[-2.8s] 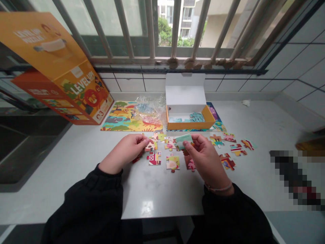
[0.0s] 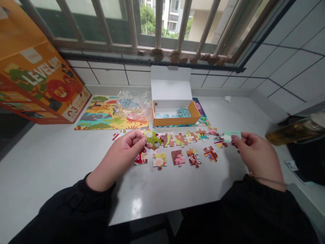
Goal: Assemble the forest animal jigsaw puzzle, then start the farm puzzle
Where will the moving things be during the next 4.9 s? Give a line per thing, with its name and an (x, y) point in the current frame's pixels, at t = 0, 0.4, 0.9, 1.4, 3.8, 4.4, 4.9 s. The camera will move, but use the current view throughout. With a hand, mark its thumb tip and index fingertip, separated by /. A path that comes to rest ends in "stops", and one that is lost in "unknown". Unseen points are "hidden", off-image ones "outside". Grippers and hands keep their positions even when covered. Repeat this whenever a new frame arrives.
green puzzle piece with brown corner: (154, 140) (156, 140) (163, 142) (214, 141) hidden hidden hidden
stack of puzzle pieces: (183, 113) (183, 113) (183, 113) (183, 113) (172, 114) (162, 113) (158, 112)
left hand: (149, 139)/(145, 143) (150, 139)/(146, 143) (156, 144)/(151, 148) (158, 148)/(154, 151) (154, 148)/(158, 142) (158, 139)/(155, 121) (156, 136)/(152, 119)

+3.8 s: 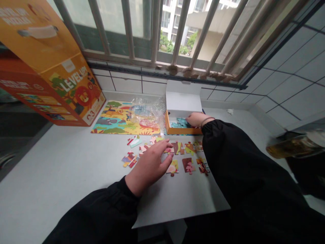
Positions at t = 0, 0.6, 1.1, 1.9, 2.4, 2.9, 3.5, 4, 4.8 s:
small orange box with white lid: (183, 116) (183, 116) (183, 116) (182, 118) (182, 119) (185, 120) stops
stack of puzzle pieces: (182, 123) (173, 121) (170, 120) (170, 118) (169, 117) (174, 117) (169, 142) (163, 146) (177, 145)
left hand: (171, 154)/(174, 148) (171, 146)/(170, 129) (169, 143)/(165, 126) (169, 144)/(165, 126) (169, 144)/(165, 126) (169, 145)/(166, 127) (161, 133)/(182, 140) (161, 134)/(168, 136) (176, 141)/(178, 140)
right hand: (183, 121)/(187, 121) (175, 120)/(181, 126) (171, 120)/(176, 124) (167, 119)/(174, 124) (162, 122)/(172, 127) (169, 117)/(173, 120) (168, 143)/(164, 137) (157, 159)/(158, 135) (175, 145)/(182, 132)

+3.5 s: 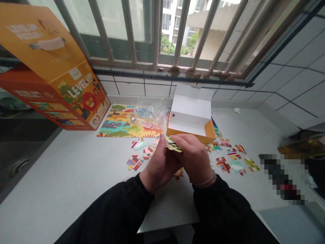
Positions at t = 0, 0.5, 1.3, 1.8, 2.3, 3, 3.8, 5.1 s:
stack of puzzle pieces: (173, 144) (166, 149) (178, 147) (175, 148) (159, 137) (169, 199) (165, 199) (174, 208)
lime green puzzle piece: hidden hidden hidden (194, 142) (198, 169) (256, 185) (292, 201) (292, 201)
plain mint puzzle piece: hidden hidden hidden hidden hidden hidden (202, 214) (304, 236)
left hand: (165, 135)/(186, 142) (164, 136)/(172, 138) (180, 143)/(182, 142) (183, 149)/(182, 137) (161, 135)/(162, 131) (174, 202)/(173, 183) (169, 193)/(167, 178) (182, 206)/(183, 190)
right hand: (171, 145)/(168, 139) (161, 162)/(162, 137) (180, 148)/(186, 134) (190, 142)/(191, 138) (196, 165)/(193, 159) (264, 186)/(268, 183) (198, 189)/(198, 194) (184, 200)/(185, 192)

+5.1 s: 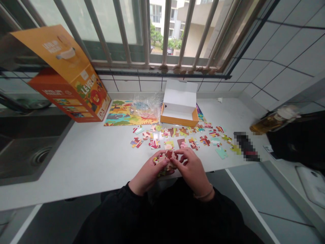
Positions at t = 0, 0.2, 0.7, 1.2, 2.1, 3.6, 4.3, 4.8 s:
stack of puzzle pieces: (165, 163) (164, 162) (164, 160) (165, 164) (168, 166) (149, 165) (135, 167) (132, 165)
brown and pink puzzle piece: (172, 156) (180, 152) (210, 153) (213, 154) stops
yellow and brown puzzle piece: hidden hidden hidden (182, 158) (202, 158) stops
brown and peach puzzle piece: hidden hidden hidden hidden (174, 162) hidden (189, 159) (189, 159)
mint puzzle piece with dark tip: hidden hidden hidden hidden hidden hidden (141, 161) (146, 156)
left hand: (170, 159)/(172, 155) (169, 159)/(170, 154) (167, 156)/(167, 152) (169, 159)/(170, 156) (173, 167)/(175, 156) (156, 162)/(152, 157) (141, 164)/(140, 158) (131, 164)/(132, 157)
right hand: (171, 158)/(173, 155) (183, 152)/(185, 153) (211, 151)/(217, 149) (184, 154)/(185, 157) (172, 162)/(174, 155) (174, 155)/(175, 152) (162, 153)/(164, 147) (146, 153)/(148, 149)

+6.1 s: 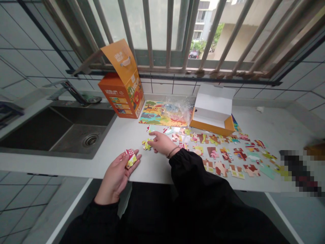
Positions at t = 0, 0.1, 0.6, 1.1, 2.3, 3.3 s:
stack of puzzle pieces: (132, 159) (133, 159) (140, 161) (140, 161) hidden hidden
red barn and green puzzle piece: (131, 153) (133, 153) (140, 151) (140, 127) stops
yellow and red puzzle piece: hidden hidden hidden (140, 161) hidden (136, 139)
left hand: (130, 155)/(132, 153) (133, 155)/(134, 153) (140, 161)/(142, 153) (142, 154)/(140, 157) unknown
right hand: (149, 143)/(149, 136) (149, 143)/(151, 138) (143, 149)/(144, 152) (140, 154)/(144, 153) (227, 139)/(224, 131) (237, 134)/(234, 133)

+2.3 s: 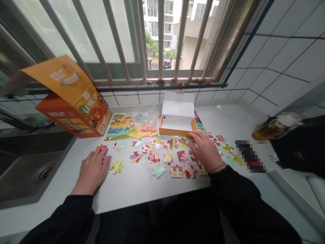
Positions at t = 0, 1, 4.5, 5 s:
right hand: (191, 143)/(188, 137) (197, 137)/(195, 137) unknown

